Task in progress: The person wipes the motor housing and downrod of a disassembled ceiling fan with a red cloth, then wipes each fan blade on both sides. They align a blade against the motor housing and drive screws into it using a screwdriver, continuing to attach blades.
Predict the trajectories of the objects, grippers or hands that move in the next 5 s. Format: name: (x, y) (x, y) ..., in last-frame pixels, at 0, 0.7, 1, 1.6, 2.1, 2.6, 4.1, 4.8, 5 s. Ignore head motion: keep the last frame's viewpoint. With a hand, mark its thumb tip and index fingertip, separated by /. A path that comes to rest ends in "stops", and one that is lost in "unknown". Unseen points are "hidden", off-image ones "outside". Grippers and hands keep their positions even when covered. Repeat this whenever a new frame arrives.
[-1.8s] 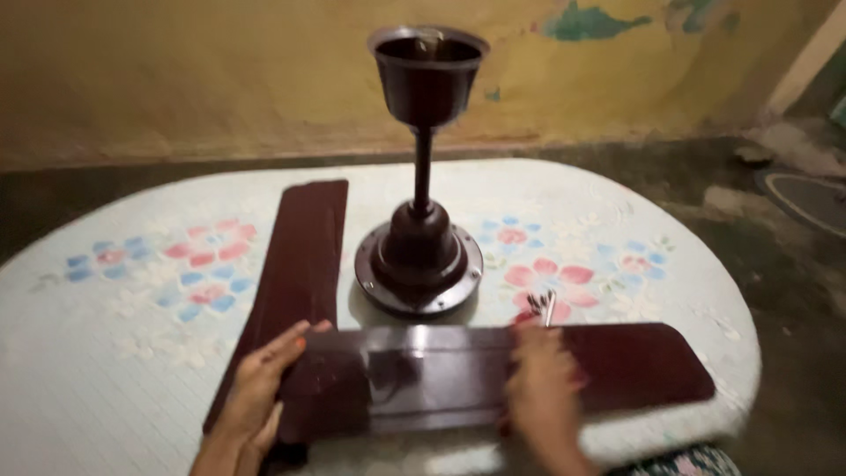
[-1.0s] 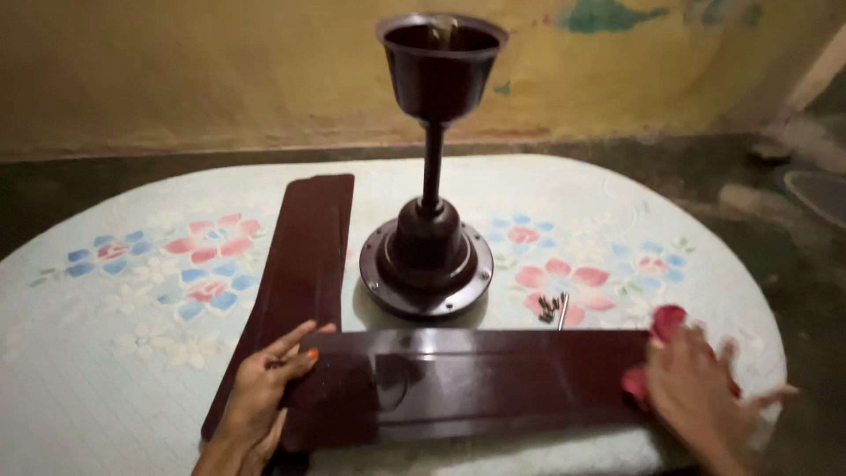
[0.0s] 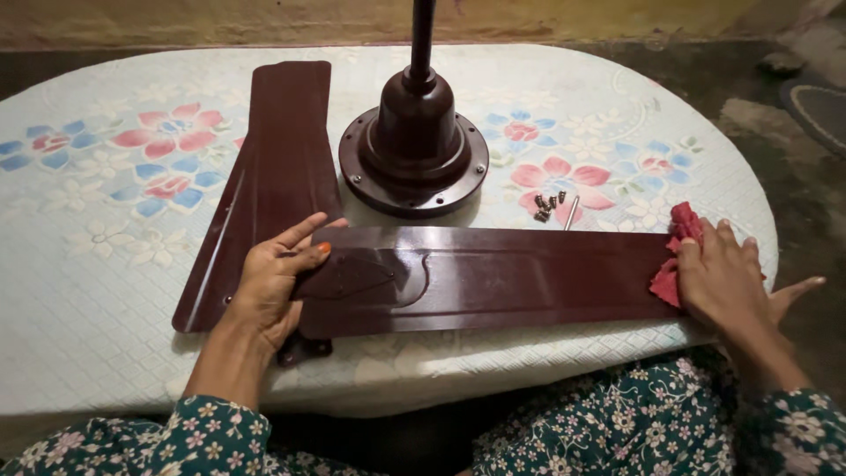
dark brown fan blade: (509, 279) (516, 286) (494, 282) (406, 258) (426, 274) (407, 279) (285, 265) (284, 262) (286, 254)
red cloth: (679, 260) (340, 320) (560, 190) (587, 241) (582, 251) (620, 198) (96, 274) (132, 307) (162, 305)
black-handled screwdriver: (570, 222) (570, 222) (565, 233) (558, 249) (560, 249) (589, 203) hidden hidden hidden
left hand: (324, 246)/(325, 213) (316, 245)/(316, 214) (287, 230)/(294, 192) (202, 194)/(212, 155) (214, 202)/(226, 165) (175, 207)/(198, 174) (11, 253)/(137, 224) (1, 251)/(143, 223) (5, 249)/(145, 217)
right hand: (685, 235)/(704, 211) (369, 308)/(364, 278) (557, 154)/(557, 185) (573, 218)/(579, 231) (573, 223)/(593, 236) (618, 156)/(624, 191) (111, 303)/(81, 261) (139, 345)/(101, 342) (179, 346)/(148, 343)

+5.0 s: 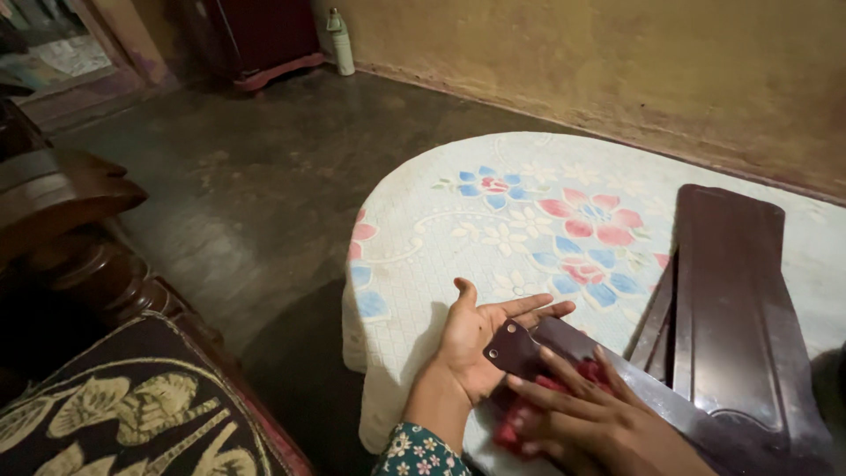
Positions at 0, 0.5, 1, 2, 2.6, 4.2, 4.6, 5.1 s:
dark brown fan blade: (707, 443) (706, 439) (710, 461) outside outside outside outside outside
red cloth: (545, 401) (520, 375) (524, 318) (548, 324) (608, 363) (691, 465) outside outside
left hand: (457, 274)/(553, 300) (449, 273)/(551, 305) (445, 270)/(526, 294) (466, 270)/(535, 302) (524, 315)/(538, 305) (516, 319)/(527, 300) (519, 329)/(524, 295) (530, 325)/(537, 307)
right hand: (541, 454)/(518, 428) (523, 401)/(500, 360) (518, 336)/(514, 290) (547, 346)/(554, 310) (569, 359)/(585, 312) outside/(694, 431) outside outside

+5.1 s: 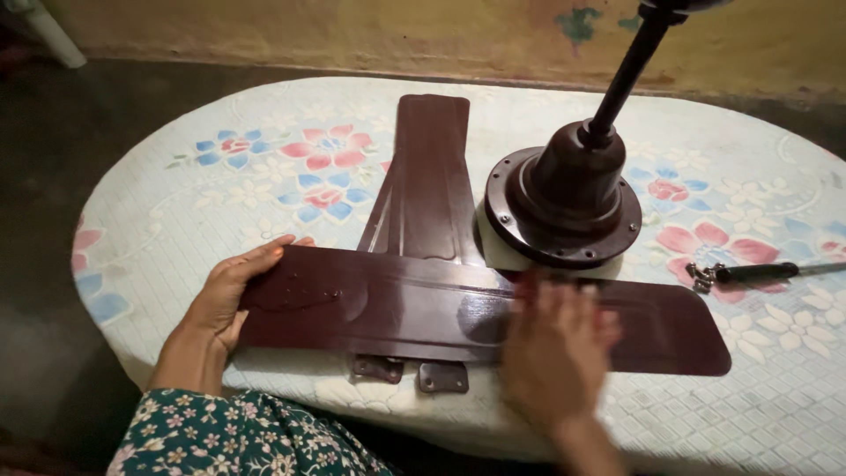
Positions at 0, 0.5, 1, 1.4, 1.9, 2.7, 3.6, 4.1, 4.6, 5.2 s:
dark brown fan blade: (476, 312) (493, 318) (515, 296) (518, 293) (477, 323) (476, 320) (474, 316) (474, 321) (465, 325) (467, 332)
red cloth: (555, 301) (460, 281) (468, 255) (462, 282) (437, 356) (273, 266) (249, 274) (258, 303) (305, 296) (311, 276)
left hand: (279, 255)/(295, 238) (272, 258)/(284, 237) (185, 224)/(249, 225) (159, 243)/(243, 224) (227, 237)/(254, 204) (189, 264)/(278, 198) (168, 268)/(261, 195) (175, 269)/(279, 197) (218, 252)/(267, 190) (228, 262)/(256, 208)
right hand: (516, 316)/(546, 276) (457, 310)/(455, 260) (504, 271)/(482, 252) (512, 309)/(477, 272) (470, 368)/(442, 340) (225, 313)/(219, 261) (226, 261)/(221, 224) (236, 312)/(218, 273) (298, 312)/(285, 267) (295, 280)/(293, 236)

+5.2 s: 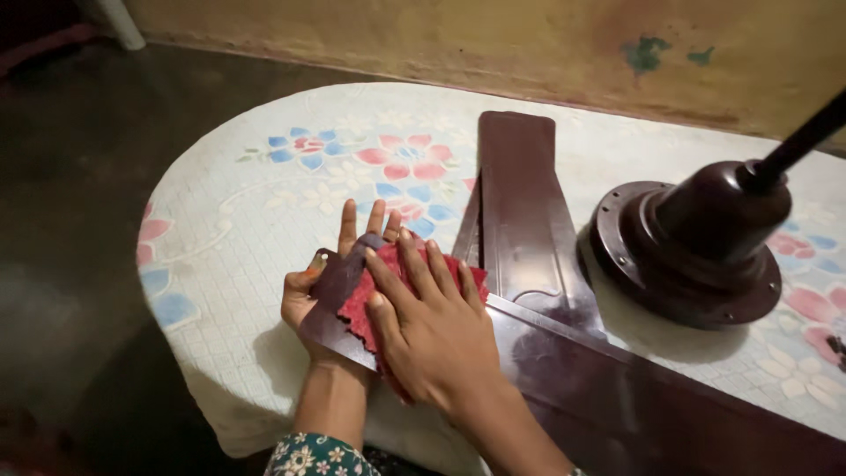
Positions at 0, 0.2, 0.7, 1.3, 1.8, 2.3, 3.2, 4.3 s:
dark brown fan blade: (575, 390) (584, 394) (550, 389) (555, 395) (558, 397) (548, 392) (564, 392) (559, 385)
red cloth: (397, 301) (463, 336) (783, 466) (555, 369) (789, 469) (616, 403) (723, 419) (336, 295)
left hand: (310, 276)/(344, 220) (311, 274)/(337, 241) (300, 277)/(327, 243) (304, 276)/(339, 250) (305, 283)/(346, 257) (309, 277)/(350, 249) (315, 277)/(354, 206) (343, 253)/(380, 212)
right hand: (382, 305)/(380, 254) (455, 340)/(453, 284) (763, 473)/(757, 396) (527, 379)/(546, 328) (758, 473)/(775, 410) (583, 407)/(615, 352) (688, 413)/(719, 362) (320, 343)/(309, 279)

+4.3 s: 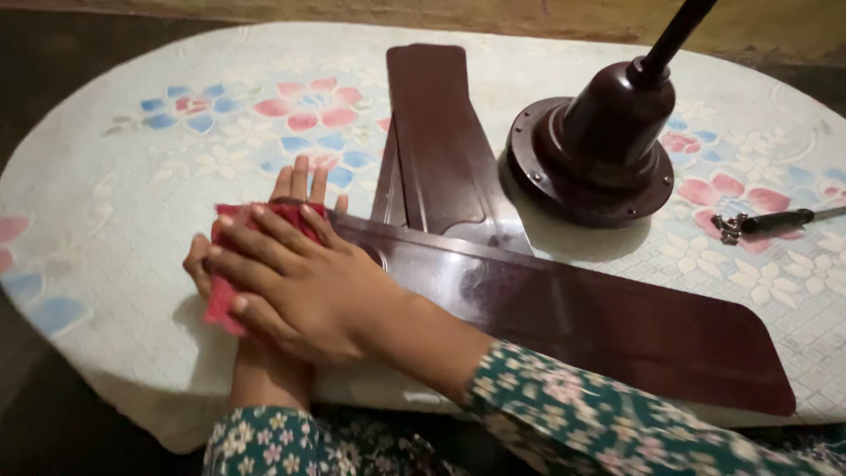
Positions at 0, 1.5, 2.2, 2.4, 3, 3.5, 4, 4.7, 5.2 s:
dark brown fan blade: (496, 304) (503, 302) (496, 296) (490, 292) (490, 291) (478, 289) (520, 303) (498, 311) (490, 315)
red cloth: (251, 258) (238, 245) (333, 277) (293, 236) (300, 280) (248, 239) (406, 290) (678, 318) (520, 291)
left hand: (256, 215)/(290, 167) (223, 214)/(275, 160) (181, 241)/(287, 161) (189, 234)/(284, 164) (195, 233)/(273, 159) (183, 231)/(263, 154) (175, 225)/(272, 151) (186, 230)/(238, 241) (196, 240)/(246, 237)
right hand: (242, 309)/(217, 247) (215, 256)/(201, 208) (334, 311)/(301, 260) (291, 248)/(267, 203) (301, 318)/(262, 269) (229, 272)/(212, 227) (393, 334)/(371, 278) (672, 366)/(661, 317) (486, 321)/(512, 265)

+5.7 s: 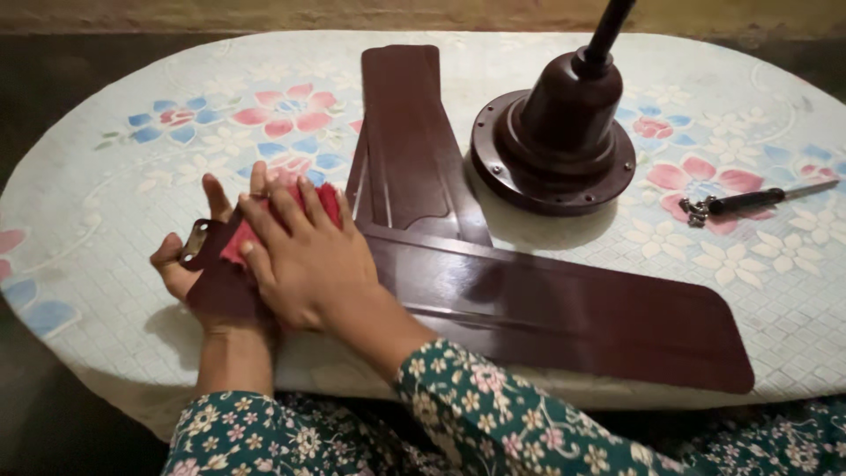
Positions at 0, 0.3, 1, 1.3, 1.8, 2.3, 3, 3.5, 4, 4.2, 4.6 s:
dark brown fan blade: (463, 301) (471, 303) (466, 292) (471, 291) (471, 287) (475, 284) (486, 295) (476, 304) (462, 294) (447, 294) (460, 303)
red cloth: (278, 227) (264, 256) (228, 224) (237, 279) (206, 245) (248, 296) (284, 280) (487, 303) (663, 305) (642, 302) (453, 284)
left hand: (163, 235)/(207, 180) (162, 242)/(194, 168) (161, 247)/(215, 168) (165, 238)/(234, 163) (169, 233)/(223, 167) (172, 236)/(239, 168) (164, 234)/(226, 166) (165, 233)/(205, 206) (169, 240)/(198, 218) (166, 244)/(197, 205) (155, 238)/(195, 167)
right hand: (247, 251)/(249, 193) (237, 307)/(221, 247) (184, 248)/(185, 191) (223, 325)/(200, 261) (182, 255)/(161, 208) (246, 312)/(218, 255) (275, 294)/(270, 229) (480, 314)/(473, 249) (659, 309)/(663, 252) (622, 299)/(646, 245) (431, 296)/(441, 236)

